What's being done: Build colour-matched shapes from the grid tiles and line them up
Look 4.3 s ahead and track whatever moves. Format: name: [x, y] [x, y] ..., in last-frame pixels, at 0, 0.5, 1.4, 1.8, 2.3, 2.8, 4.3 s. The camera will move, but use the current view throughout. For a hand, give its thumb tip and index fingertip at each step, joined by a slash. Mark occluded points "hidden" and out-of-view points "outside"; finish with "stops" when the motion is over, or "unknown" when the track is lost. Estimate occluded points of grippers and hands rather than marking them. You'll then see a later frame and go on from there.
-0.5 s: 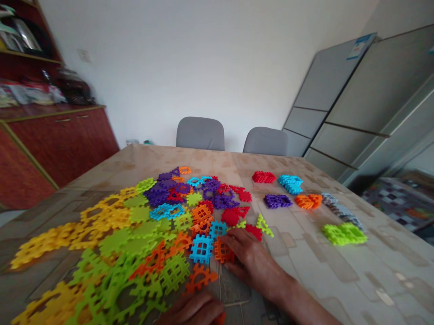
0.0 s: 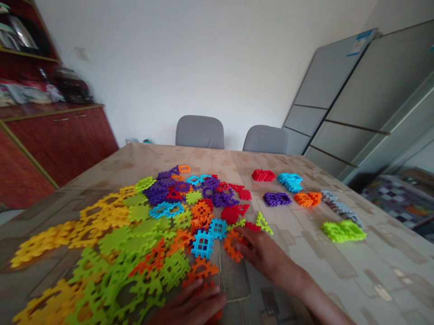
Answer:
blue four-pane window tile: [218, 228] [218, 228] [218, 228] [218, 228] [218, 228] [218, 228] [235, 225]
blue four-pane window tile: [203, 244] [203, 244] [203, 244] [203, 244] [207, 245] [200, 232] [222, 225]
orange four-pane window tile: [234, 245] [235, 249] [238, 262] [237, 264] [237, 265] [238, 256] [242, 243]
orange four-pane window tile: hidden [213, 308] [207, 299] [207, 299] [207, 299] [207, 299] hidden
right hand: [237, 245]/[229, 237] [239, 263]/[227, 240] [244, 282]/[231, 257] [238, 257]/[229, 246] [239, 250]/[229, 242] [240, 271]/[230, 248] [238, 243]/[234, 229]

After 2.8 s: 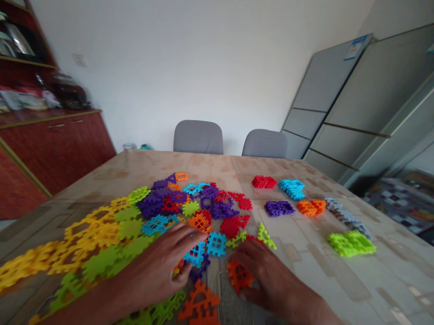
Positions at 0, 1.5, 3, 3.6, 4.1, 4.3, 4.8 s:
blue four-pane window tile: [216, 244] [235, 242] [252, 244] [228, 271] [223, 279] stops
blue four-pane window tile: [196, 254] [221, 243] [224, 281] [218, 280] hidden hidden hidden
blue four-pane window tile: [154, 226] [154, 226] [154, 226] [154, 226] [156, 220] [155, 220] [167, 217]
orange four-pane window tile: [239, 275] [243, 264] [243, 264] [244, 262] [244, 260] [245, 254] [244, 253]
left hand: [180, 259]/[207, 238] [217, 256]/[235, 217] [221, 295]/[238, 270] [174, 224]/[178, 210] [155, 226]/[163, 206] [154, 228]/[165, 206] [164, 211]/[168, 199]
right hand: [242, 294]/[231, 267] [239, 264]/[234, 247] [247, 258]/[246, 238] [225, 295]/[221, 262] [245, 276]/[234, 252] [247, 264]/[235, 250] [242, 254]/[233, 244]

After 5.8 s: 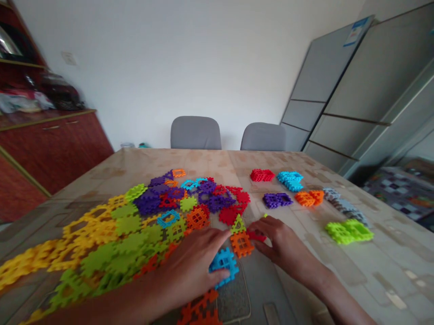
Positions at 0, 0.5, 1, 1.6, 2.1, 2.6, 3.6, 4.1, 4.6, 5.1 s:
blue tile with arched opening: [168, 218] [168, 218] [169, 219] [167, 217] [177, 221] [184, 221] [182, 223] [182, 223] [178, 227] [249, 264]
blue tile with arched opening: [200, 181] [200, 181] [200, 181] [197, 182] [203, 186] [200, 183] [215, 183] [181, 222] [179, 224] [248, 239]
blue tile with arched opening: [189, 185] [189, 185] [189, 185] [189, 185] [189, 185] [189, 185] [189, 185] [189, 184] [186, 180] [200, 226]
left hand: [224, 268]/[233, 234] [222, 293]/[231, 247] [160, 227]/[177, 214] [170, 213]/[174, 205] [175, 215]/[181, 207] [181, 216]/[186, 212] [192, 186]/[192, 180] [194, 191]/[194, 187] [192, 183]/[193, 177] [191, 241]/[204, 212]
right hand: [253, 239]/[249, 238] [242, 251]/[237, 247] [219, 215]/[210, 204] [193, 187]/[194, 181] [203, 188]/[204, 183] [200, 186]/[203, 184] [213, 181]/[217, 177] [190, 210]/[188, 205] [180, 238]/[172, 222] [249, 260]/[236, 229]

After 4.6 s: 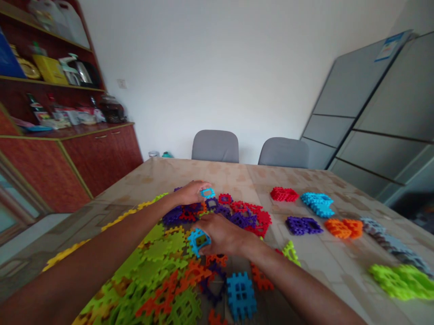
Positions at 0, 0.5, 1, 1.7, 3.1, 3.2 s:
blue tile with arched opening: [199, 244] [278, 303] [290, 324] stops
blue tile with arched opening: [199, 239] [274, 270] [288, 309] [296, 321] [302, 297] [299, 308]
blue tile with arched opening: [207, 193] [223, 247] outside outside stops
left hand: [212, 197]/[213, 190] [213, 263]/[226, 231] outside outside [273, 299]/[281, 287] [260, 299]/[267, 293]
right hand: [199, 255]/[192, 237] [276, 298]/[260, 255] outside/[276, 283] outside/[280, 297] [312, 324]/[289, 279] outside/[283, 286]

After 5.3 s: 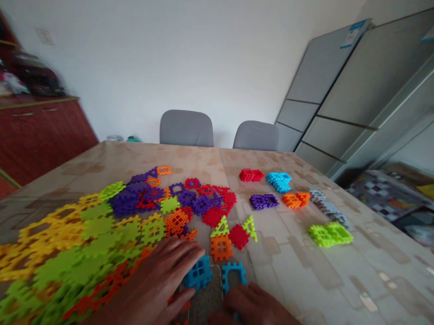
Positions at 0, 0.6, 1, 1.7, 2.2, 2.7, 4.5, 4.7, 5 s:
blue four-pane window tile: [198, 271] [198, 271] [198, 271] [198, 271] [198, 271] [197, 271] hidden [210, 244] [240, 199]
blue tile with arched opening: [233, 276] [248, 263] hidden hidden hidden hidden hidden hidden hidden
blue tile with arched opening: [236, 316] [234, 278] [235, 278] [234, 278] [235, 279] [243, 279] [255, 240] [279, 182] [289, 171]
left hand: [188, 284]/[204, 253] [188, 291]/[202, 262] [187, 291]/[201, 264] [186, 289]/[203, 265] [187, 290]/[202, 264] [189, 284]/[202, 255] unknown
right hand: outside/[221, 314] [261, 278]/[234, 244] [254, 300]/[221, 260] [240, 318]/[224, 256] [243, 304]/[224, 262] [250, 310]/[232, 252] [265, 257]/[250, 237] [283, 192]/[273, 182] [291, 178]/[284, 170]

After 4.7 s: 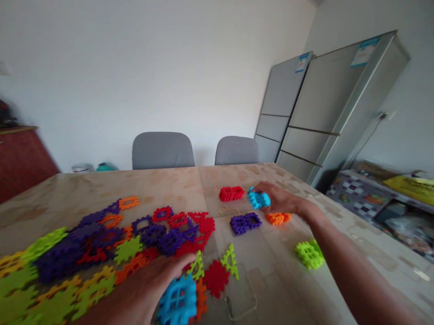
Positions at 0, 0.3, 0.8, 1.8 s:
blue four-pane window tile: [178, 300] [215, 228] [228, 204] [229, 201]
blue tile with arched opening: [258, 199] [269, 183] [267, 185] [265, 186]
left hand: [156, 317]/[187, 257] [212, 239]/[224, 207] [227, 213]/[234, 191] [228, 208]/[234, 187]
right hand: [264, 210]/[253, 199] [273, 191]/[265, 183] [273, 194]/[261, 184] [269, 191]/[258, 182]

